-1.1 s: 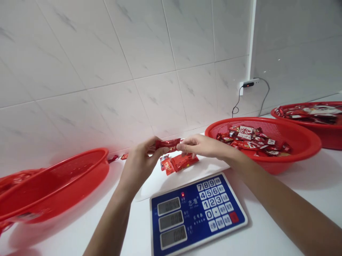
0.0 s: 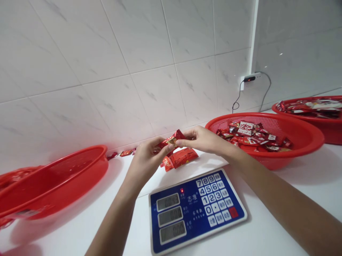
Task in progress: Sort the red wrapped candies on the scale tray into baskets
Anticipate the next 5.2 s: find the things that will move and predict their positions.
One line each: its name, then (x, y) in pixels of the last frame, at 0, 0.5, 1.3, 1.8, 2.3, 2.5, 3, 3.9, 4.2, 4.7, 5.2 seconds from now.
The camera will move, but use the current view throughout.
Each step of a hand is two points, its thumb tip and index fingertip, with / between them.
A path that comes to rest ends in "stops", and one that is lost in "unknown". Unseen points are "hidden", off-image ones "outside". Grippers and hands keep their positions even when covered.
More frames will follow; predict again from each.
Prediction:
dark red candy with green label: (173, 139) (182, 137) (175, 139) (175, 138) (174, 147) (174, 149) (172, 147) (175, 145) (177, 147) (168, 142) (173, 151)
left hand: (175, 143)/(171, 150) (179, 144)/(178, 142) (183, 143)/(177, 151) (176, 140)/(171, 154) (173, 149)/(173, 159) (173, 152)/(173, 162) (165, 148)/(164, 161) (180, 146)/(174, 154) (180, 150)/(175, 150) (172, 143)/(164, 146) (173, 153)/(167, 154)
right hand: (173, 145)/(172, 146) (179, 131)/(177, 120) (174, 141)/(173, 133) (169, 144)/(177, 143) (173, 150)/(171, 152) (175, 148)/(170, 153) (173, 131)/(177, 149) (177, 150)/(176, 146) (178, 151)/(174, 149) (169, 149)/(176, 141) (178, 154)/(178, 149)

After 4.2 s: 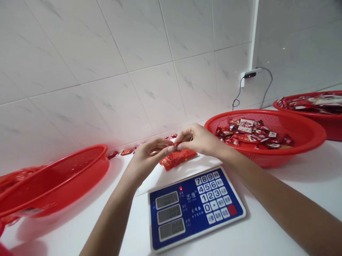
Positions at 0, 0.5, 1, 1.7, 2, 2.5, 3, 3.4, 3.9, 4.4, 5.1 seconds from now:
dark red candy with green label: (175, 146) (166, 141) (171, 150) stops
left hand: (178, 148)/(173, 149) (169, 141)/(161, 144) (170, 152)/(165, 153) (159, 146)/(158, 149) (155, 140)/(153, 144) (149, 139)/(148, 142) (161, 143)/(160, 149) (159, 143)/(159, 149) (170, 146)/(170, 152) (168, 148)/(169, 155) (165, 146)/(165, 149)
right hand: (176, 149)/(172, 148) (166, 147)/(174, 139) (176, 153)/(176, 147) (185, 131)/(185, 127) (185, 125)/(186, 120) unknown

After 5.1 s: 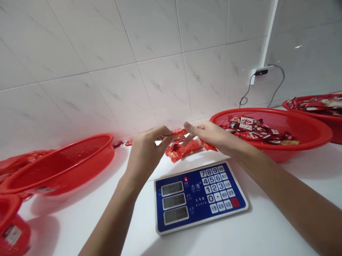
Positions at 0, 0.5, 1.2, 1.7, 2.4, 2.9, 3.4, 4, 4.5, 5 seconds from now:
orange-red candy with gold lettering: (180, 134) (182, 137) (177, 145) (177, 145) (177, 145) (177, 145) hidden hidden hidden hidden
orange-red candy with gold lettering: (210, 147) (212, 150) (218, 137) (217, 140) (183, 139) (178, 133) (182, 140) (182, 143) (175, 145) (175, 145)
left hand: (173, 136)/(174, 139) (182, 140)/(178, 148) (163, 130)/(162, 135) (165, 131)/(163, 136) (180, 141)/(176, 148) (178, 134)/(178, 138) (186, 143)/(182, 150) (179, 144)/(174, 155) (168, 135)/(165, 136) (145, 117)/(146, 119)
right hand: (177, 131)/(179, 140) (184, 140)/(181, 135) (192, 122)/(191, 117) (191, 125)/(189, 120) (179, 137)/(180, 138) (180, 132)/(180, 135) (183, 140)/(188, 131) (188, 141)/(189, 136) (198, 125)/(195, 120) (234, 136)/(226, 128)

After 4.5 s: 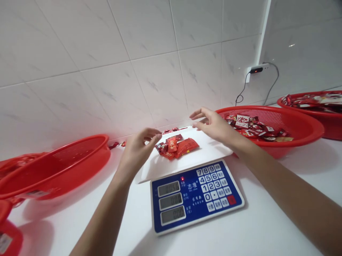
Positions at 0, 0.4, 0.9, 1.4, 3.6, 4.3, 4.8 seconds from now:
dark red candy with pale label: hidden hidden hidden hidden (207, 109) (175, 135) (177, 135)
small orange candy packet: hidden hidden hidden hidden (214, 120) (194, 144) (193, 145)
left hand: (163, 135)/(161, 136) (138, 118)/(140, 120) (167, 129)/(161, 126) (199, 153)/(191, 137) (155, 132)/(151, 129) (177, 135)/(176, 144) (177, 132)/(176, 147)
right hand: (193, 124)/(190, 120) (230, 135)/(222, 127) unknown

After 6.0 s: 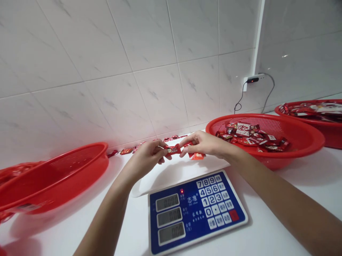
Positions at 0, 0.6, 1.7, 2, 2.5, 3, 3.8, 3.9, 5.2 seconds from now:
dark red candy with pale label: (173, 150) (181, 152) (178, 153) (178, 154) (172, 156) (176, 160) stops
small orange candy packet: (197, 156) (196, 166) (200, 160) (200, 159) (193, 148) (184, 153) (175, 145) (174, 141) (183, 153)
left hand: (172, 149)/(170, 152) (181, 149)/(179, 154) (178, 152)/(176, 160) (177, 153)/(175, 161) (168, 154)/(168, 160) (180, 149)/(178, 152) (169, 144)/(169, 147) (169, 144)/(169, 147) (168, 147)/(166, 151)
right hand: (181, 153)/(175, 151) (178, 164)/(169, 146) (182, 154)/(181, 157) (182, 153)/(182, 157) (183, 143)/(183, 142) (179, 158)/(172, 142) (178, 147)/(176, 146) (178, 143)/(175, 145) unknown

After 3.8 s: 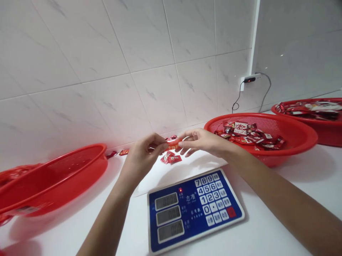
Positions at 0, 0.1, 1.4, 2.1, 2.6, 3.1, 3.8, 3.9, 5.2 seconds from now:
small orange candy packet: (173, 145) (172, 142) (181, 153) (181, 153) (181, 153) (181, 153) (181, 153) (181, 153) hidden
handful of red wrapped candies: hidden hidden hidden (222, 118) (174, 139) (203, 125) (232, 129) (227, 138) (227, 138)
dark red candy with white label: hidden hidden hidden hidden (158, 178) (159, 178) (164, 162) (168, 158) (168, 142)
left hand: (167, 145)/(166, 148) (167, 144)/(166, 147) (166, 148)/(164, 151) (167, 143)/(166, 144) (182, 153)/(172, 138) (155, 173)/(164, 169) (162, 159)/(160, 162) (163, 158)/(161, 158) (166, 146)/(168, 145)

